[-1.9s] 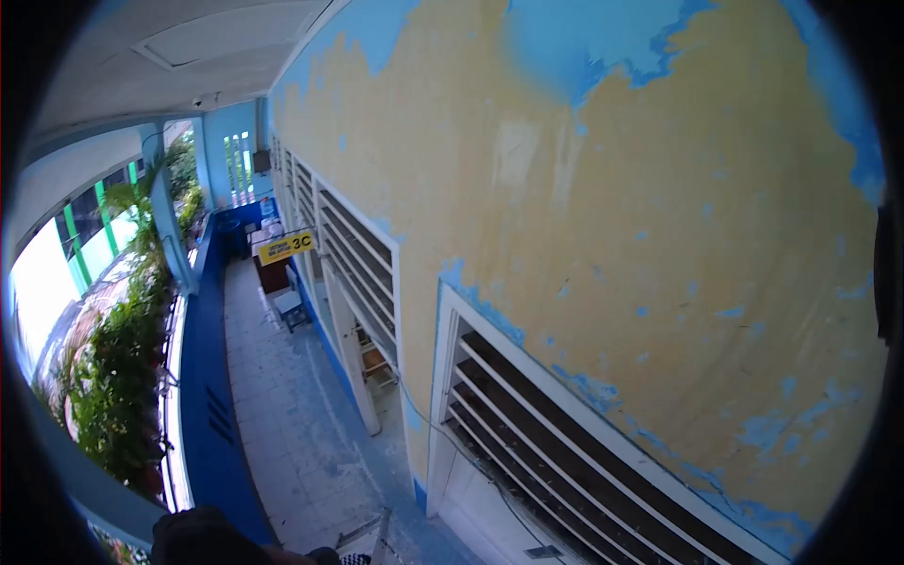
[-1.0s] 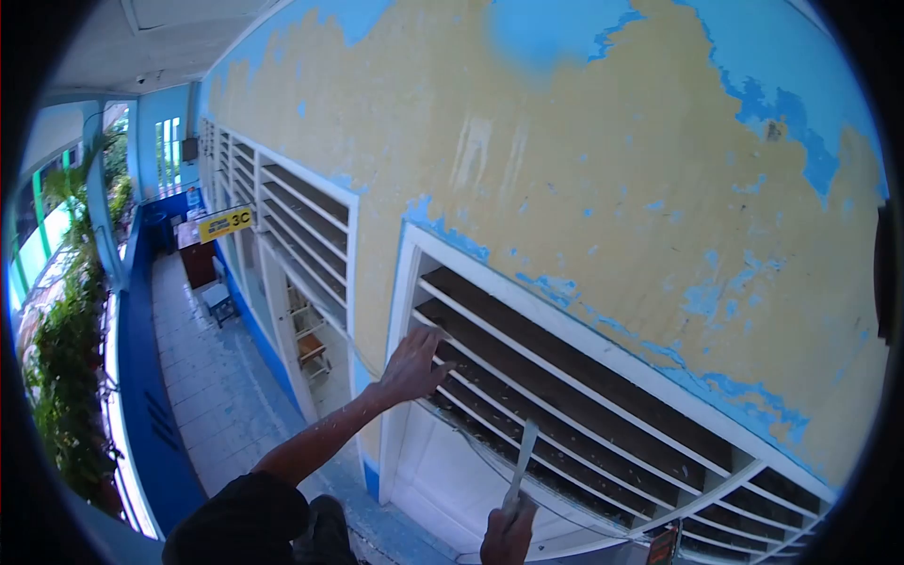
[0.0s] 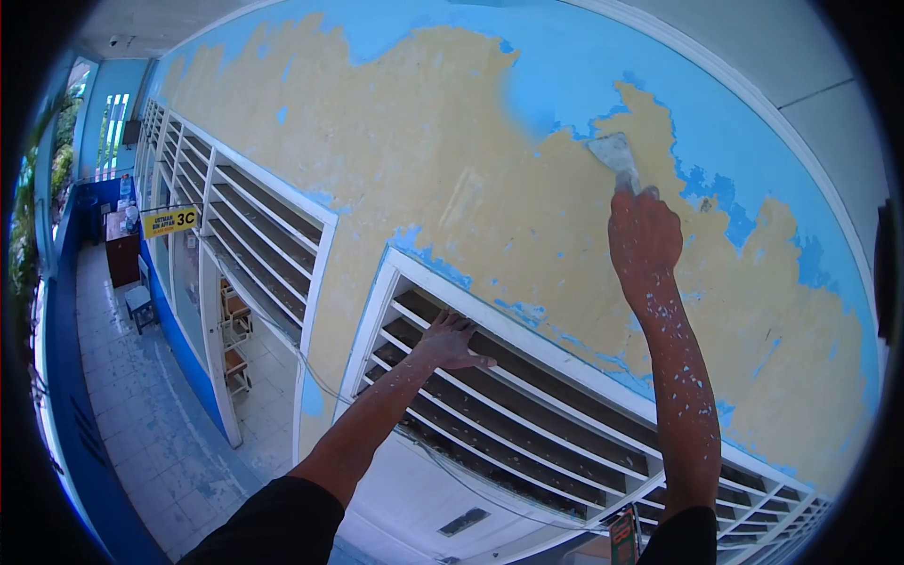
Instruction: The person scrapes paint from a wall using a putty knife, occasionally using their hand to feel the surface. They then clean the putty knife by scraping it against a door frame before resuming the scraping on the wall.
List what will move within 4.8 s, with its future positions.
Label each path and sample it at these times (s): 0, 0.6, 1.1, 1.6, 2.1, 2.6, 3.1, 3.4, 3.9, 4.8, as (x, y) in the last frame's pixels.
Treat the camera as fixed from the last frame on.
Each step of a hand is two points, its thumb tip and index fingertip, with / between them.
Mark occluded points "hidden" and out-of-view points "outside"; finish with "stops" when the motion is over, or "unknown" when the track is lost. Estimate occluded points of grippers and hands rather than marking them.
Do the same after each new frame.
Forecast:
metal putty knife: (621, 165) (595, 135) (601, 161) (584, 145) (569, 121) (548, 95) (551, 107) (530, 86) (525, 82) (530, 104)
right hand: (625, 201)/(628, 195) (610, 179)/(616, 183) (615, 190)/(617, 190) (599, 172)/(602, 176) (579, 152)/(583, 154) (562, 120)/(566, 122) (569, 129)/(574, 130) (549, 110)/(553, 110) (548, 102)/(548, 101) (551, 126)/(554, 127)

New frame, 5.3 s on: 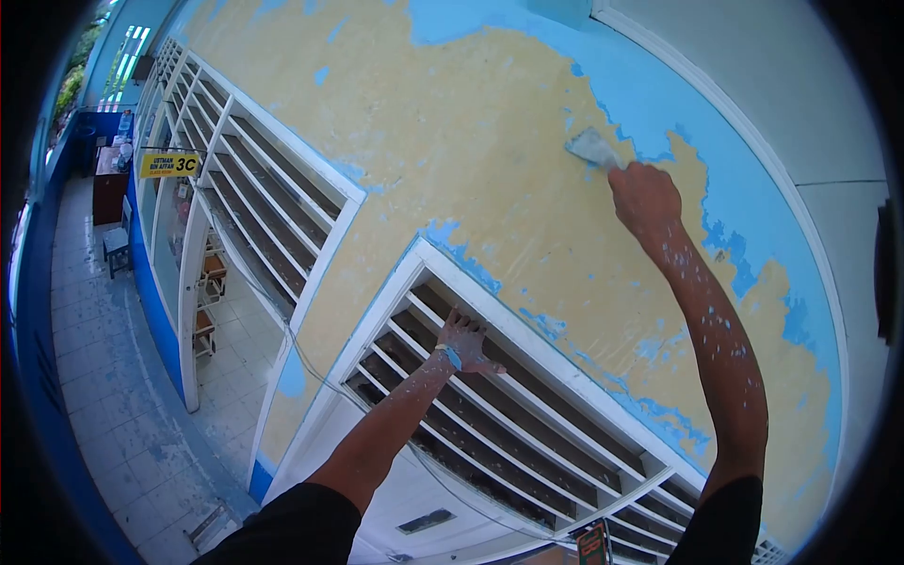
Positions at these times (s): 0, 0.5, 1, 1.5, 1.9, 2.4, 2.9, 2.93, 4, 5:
metal putty knife: (606, 158) (621, 195) (619, 191) (616, 193) (625, 220) (609, 182) (653, 180) (654, 176) (643, 165) (612, 106)
right hand: (619, 177)/(620, 177) (631, 219)/(632, 221) (628, 212)/(628, 214) (627, 218)/(625, 222) (625, 246)/(626, 247) (617, 216)/(614, 220) (661, 216)/(663, 214) (662, 213)/(664, 211) (656, 192)/(658, 192) (632, 132)/(632, 130)

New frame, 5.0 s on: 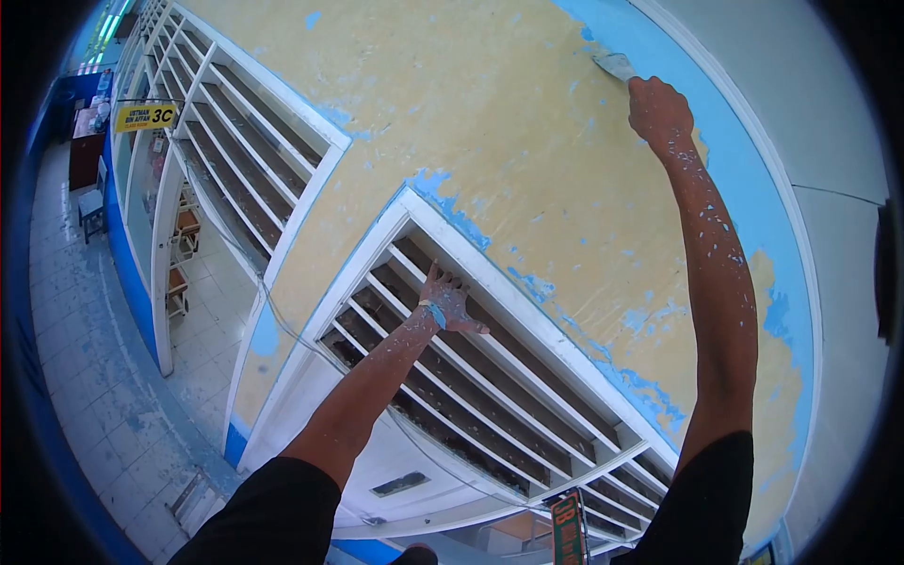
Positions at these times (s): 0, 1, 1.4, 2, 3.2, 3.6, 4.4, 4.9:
metal putty knife: (624, 73) (604, 55) (616, 71) (671, 177) (682, 151) (674, 153) (662, 136) (656, 103)
right hand: (641, 102)/(641, 100) (623, 74)/(620, 67) (633, 98)/(632, 95) (675, 211)/(676, 214) (696, 183)/(695, 179) (689, 180)/(688, 178) (676, 162)/(675, 159) (672, 129)/(670, 124)

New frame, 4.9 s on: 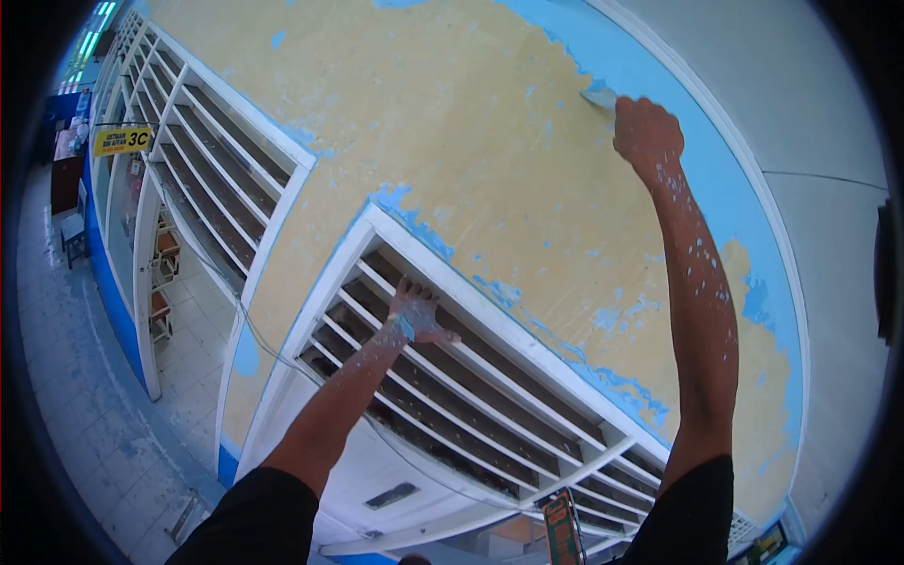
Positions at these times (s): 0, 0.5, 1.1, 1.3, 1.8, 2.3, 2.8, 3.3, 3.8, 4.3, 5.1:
metal putty knife: (612, 102) (613, 95) (596, 87) (596, 82) (599, 94) (628, 122) (632, 103) (635, 119) (640, 115) (435, 274) (402, 558)
right hand: (629, 127)/(628, 121) (621, 119)/(622, 124) (608, 111)/(608, 112) (609, 105)/(610, 106) (612, 112)/(612, 111) (637, 148)/(639, 148) (644, 134)/(644, 131) (645, 139)/(645, 136) (647, 137)/(647, 138) (449, 303)/(445, 291) outside

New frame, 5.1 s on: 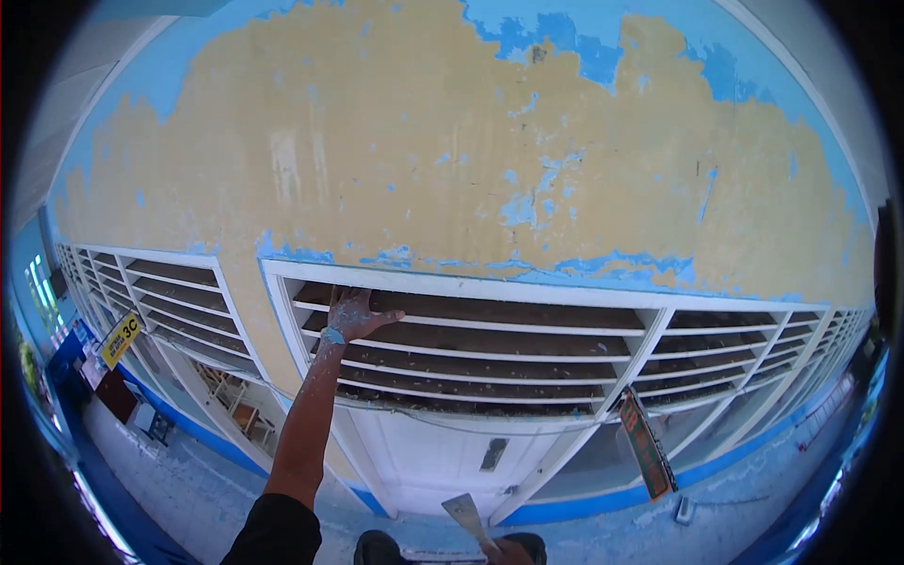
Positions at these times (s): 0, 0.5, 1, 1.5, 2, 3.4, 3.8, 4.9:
metal putty knife: (476, 528) (500, 515) (501, 483) (528, 347) (467, 202) (510, 81) (502, 74) (491, 65)
left hand: (403, 318)/(372, 275) (403, 316)/(379, 282) (402, 316)/(379, 283) (313, 389)/(317, 380) (381, 358)/(392, 354) (520, 83)/(518, 103) (512, 81)/(509, 100) (502, 61)/(506, 81)
right hand: (486, 546)/(488, 545) (509, 533)/(521, 534) (522, 512)/(523, 509) (551, 398)/(546, 390) (494, 268)/(501, 229) (515, 132)/(515, 118) (512, 126)/(510, 113) (488, 119)/(503, 111)

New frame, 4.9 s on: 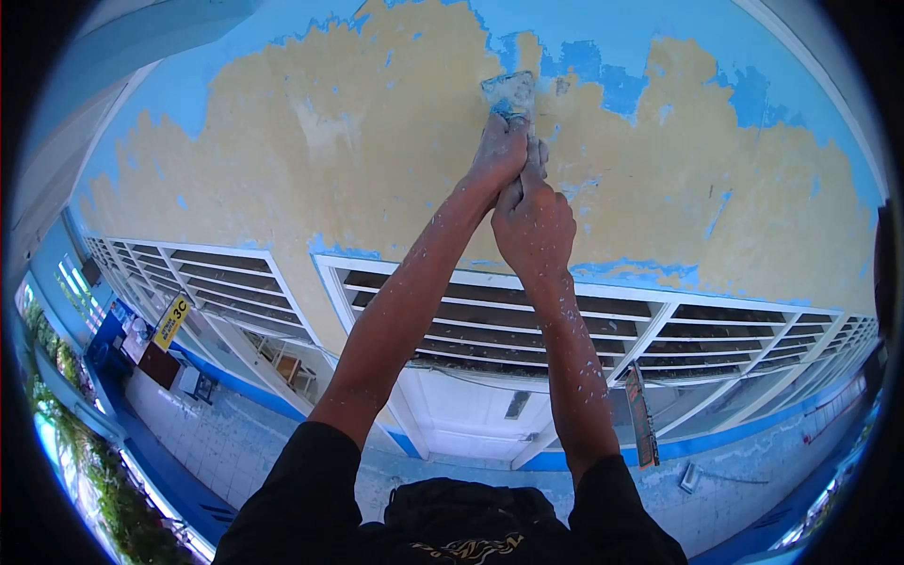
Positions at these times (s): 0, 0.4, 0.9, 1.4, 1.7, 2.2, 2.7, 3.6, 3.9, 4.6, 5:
metal putty knife: (514, 110) (507, 105) (497, 71) (484, 37) (484, 55) (477, 13) (480, 26) (518, 55) (509, 13) (488, 9) (479, 10)
left hand: (525, 99)/(529, 118) (518, 96)/(519, 108) (510, 70)/(510, 77) (500, 39)/(508, 51) (491, 47)/(494, 54) (491, 18)/(495, 27) (494, 32)/(498, 41) (533, 43)/(534, 55) (523, 18)/(526, 31) (506, 17)/(509, 27) (497, 16)/(501, 25)
right hand: (509, 178)/(524, 162) (509, 172)/(514, 158) (497, 143)/(515, 118) (492, 109)/(501, 97) (487, 119)/(497, 112) (480, 82)/(493, 75) (489, 96)/(500, 86) (518, 115)/(529, 106) (509, 82)/(524, 71) (490, 74)/(504, 73) (481, 75)/(497, 68)

